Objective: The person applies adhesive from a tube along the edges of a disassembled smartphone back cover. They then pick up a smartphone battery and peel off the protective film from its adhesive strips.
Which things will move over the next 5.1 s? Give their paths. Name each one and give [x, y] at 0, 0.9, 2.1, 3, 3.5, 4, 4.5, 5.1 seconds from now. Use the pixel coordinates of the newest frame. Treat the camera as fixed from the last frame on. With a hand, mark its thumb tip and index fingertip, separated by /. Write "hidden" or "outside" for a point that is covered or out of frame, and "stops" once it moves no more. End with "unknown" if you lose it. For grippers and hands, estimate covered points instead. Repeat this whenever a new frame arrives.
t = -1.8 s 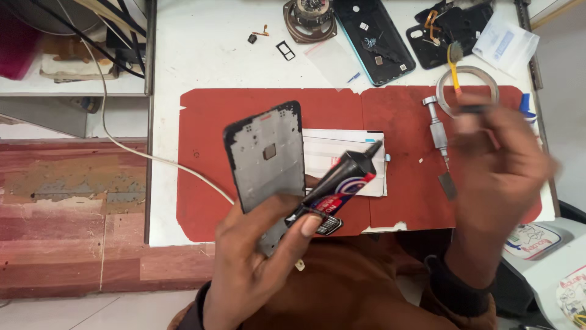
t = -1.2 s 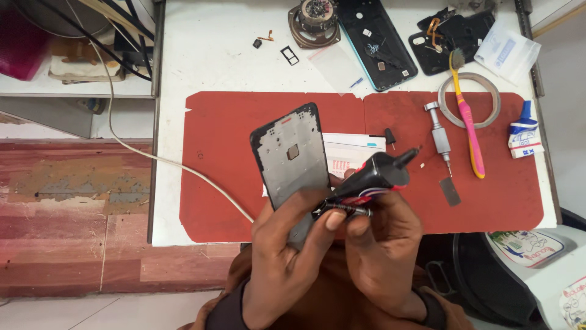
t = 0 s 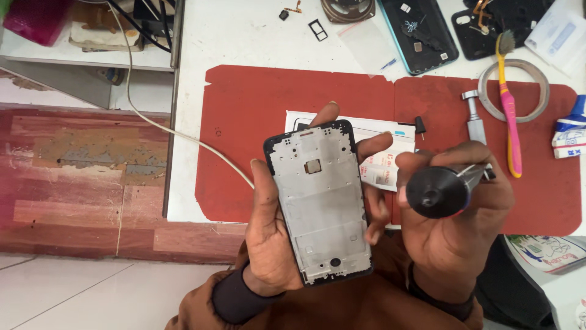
smartphone frame with silver inner plate: [319, 202] [313, 191] [188, 162] [256, 157] [290, 184] [295, 185] [299, 187] [299, 187]
black adhesive tube: [442, 189] [424, 153] [381, 217] [431, 154] [383, 163] [361, 163] [365, 162] [369, 163]
left hand: [244, 158]/[326, 115] [257, 155]/[331, 117] [114, 111]/[198, 88] [198, 104]/[272, 72] [229, 154]/[302, 98] [232, 154]/[305, 103] [239, 159]/[314, 106] [242, 159]/[315, 108]
right hand: [459, 200]/[436, 177] [438, 172]/[436, 128] [408, 208]/[377, 191] [449, 167]/[448, 125] [383, 170]/[397, 142] [353, 163]/[365, 134] [357, 159]/[373, 137] [359, 157]/[376, 136]

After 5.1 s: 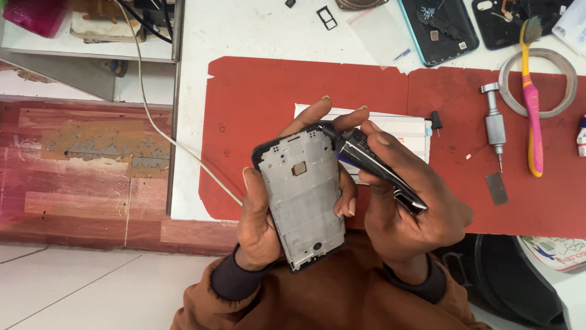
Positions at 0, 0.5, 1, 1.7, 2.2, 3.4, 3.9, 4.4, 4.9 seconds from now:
left hand: [238, 168]/[320, 107] [239, 169]/[320, 108] [235, 172]/[320, 106] [241, 178]/[317, 109] [239, 175]/[321, 104] [243, 178]/[321, 105] [244, 183]/[320, 106] stops
right hand: [367, 163]/[386, 139] [363, 169]/[380, 141] [369, 173]/[386, 141] [371, 161]/[386, 138] [370, 160]/[388, 138] [367, 157]/[387, 139] [371, 156]/[387, 139] [373, 155]/[388, 140] [378, 158]/[396, 143]

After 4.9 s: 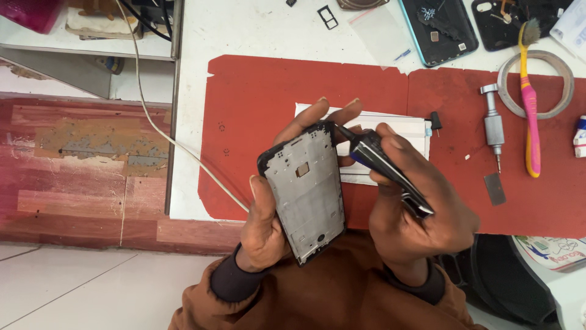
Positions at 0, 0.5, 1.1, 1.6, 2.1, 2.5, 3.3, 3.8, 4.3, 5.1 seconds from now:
smartphone frame with silver inner plate: [303, 193] [321, 193] [325, 197] [326, 197] [326, 197] [324, 198] [325, 195] [325, 195] [324, 195] [308, 189]
black adhesive tube: [386, 170] [418, 182] [408, 169] [402, 170] [402, 173] [400, 175] [402, 179] [404, 181] [402, 181] [449, 183]
left hand: [252, 181]/[322, 104] [244, 197]/[291, 84] [254, 211]/[310, 96] [261, 215]/[309, 97] [259, 213]/[311, 96] [262, 217]/[308, 98] [264, 218]/[309, 99] [266, 219]/[310, 100] [265, 221]/[311, 98] [253, 238]/[262, 102]
right hand: [381, 158]/[400, 143] [407, 184]/[425, 156] [395, 144]/[414, 134] [396, 148]/[411, 137] [405, 155]/[410, 145] [398, 136]/[409, 133] [398, 151]/[412, 146] [413, 161]/[414, 156] [406, 159]/[413, 156] [471, 198]/[468, 162]

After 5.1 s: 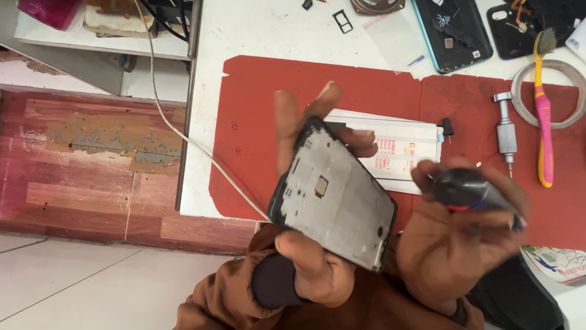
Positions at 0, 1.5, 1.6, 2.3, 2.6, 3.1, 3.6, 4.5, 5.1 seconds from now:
smartphone frame with silver inner plate: [333, 195] [371, 180] [371, 180] [373, 180] stops
black adhesive tube: [472, 192] [385, 244] [383, 245] [378, 244] [380, 244] [388, 234] [384, 239] [392, 229] [393, 230]
left hand: [285, 244]/[285, 105] [344, 117]/[401, 100] [344, 118]/[401, 99] [351, 118]/[405, 97] [348, 121]/[404, 100] [351, 125]/[405, 105] [349, 129]/[405, 104] [350, 127]/[405, 107] [352, 118]/[408, 104]
right hand: [495, 210]/[492, 172] [371, 240]/[382, 201] [370, 239]/[381, 203] [362, 233]/[373, 198] [353, 215]/[364, 180] [370, 228]/[385, 195] [372, 235]/[385, 206] [371, 224]/[386, 189] [377, 225]/[394, 194]

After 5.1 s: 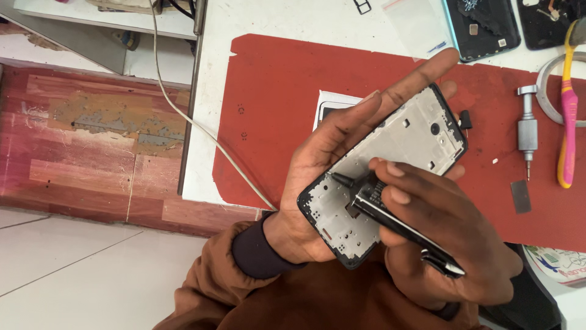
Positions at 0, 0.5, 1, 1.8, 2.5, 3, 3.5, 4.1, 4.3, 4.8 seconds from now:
black adhesive tube: [399, 223] [408, 214] [403, 220] [416, 205] [423, 201] [419, 209] [426, 202] [423, 206] [429, 199] [424, 203]
left hand: [363, 103]/[424, 91] [356, 108]/[422, 86] [360, 108]/[420, 92] [361, 106]/[421, 89] [357, 119]/[416, 96] [358, 115]/[416, 96] stops
right hand: [383, 217]/[402, 186] [390, 203]/[409, 176] [386, 213]/[405, 182] [402, 198]/[418, 176] [408, 187]/[424, 173] [405, 199]/[423, 175] [409, 195]/[428, 175] [405, 192]/[426, 173] [412, 186]/[434, 173] [407, 193]/[427, 174]

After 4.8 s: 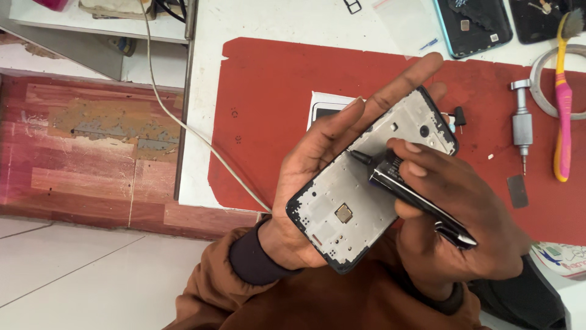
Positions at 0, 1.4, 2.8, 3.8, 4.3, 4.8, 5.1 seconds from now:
black adhesive tube: [416, 198] [432, 185] [444, 174] [457, 183] [456, 184] [463, 183] [468, 181]
left hand: [348, 109]/[407, 91] [352, 115]/[410, 95] [355, 120]/[410, 95] [357, 113]/[418, 95] [359, 118]/[421, 92] [363, 113]/[424, 95] [364, 116]/[425, 95]
right hand: [398, 188]/[419, 168] [415, 177]/[437, 159] [424, 160]/[449, 148] [442, 178]/[465, 156] [441, 179]/[464, 155] [444, 180]/[468, 154] [451, 177]/[475, 153]

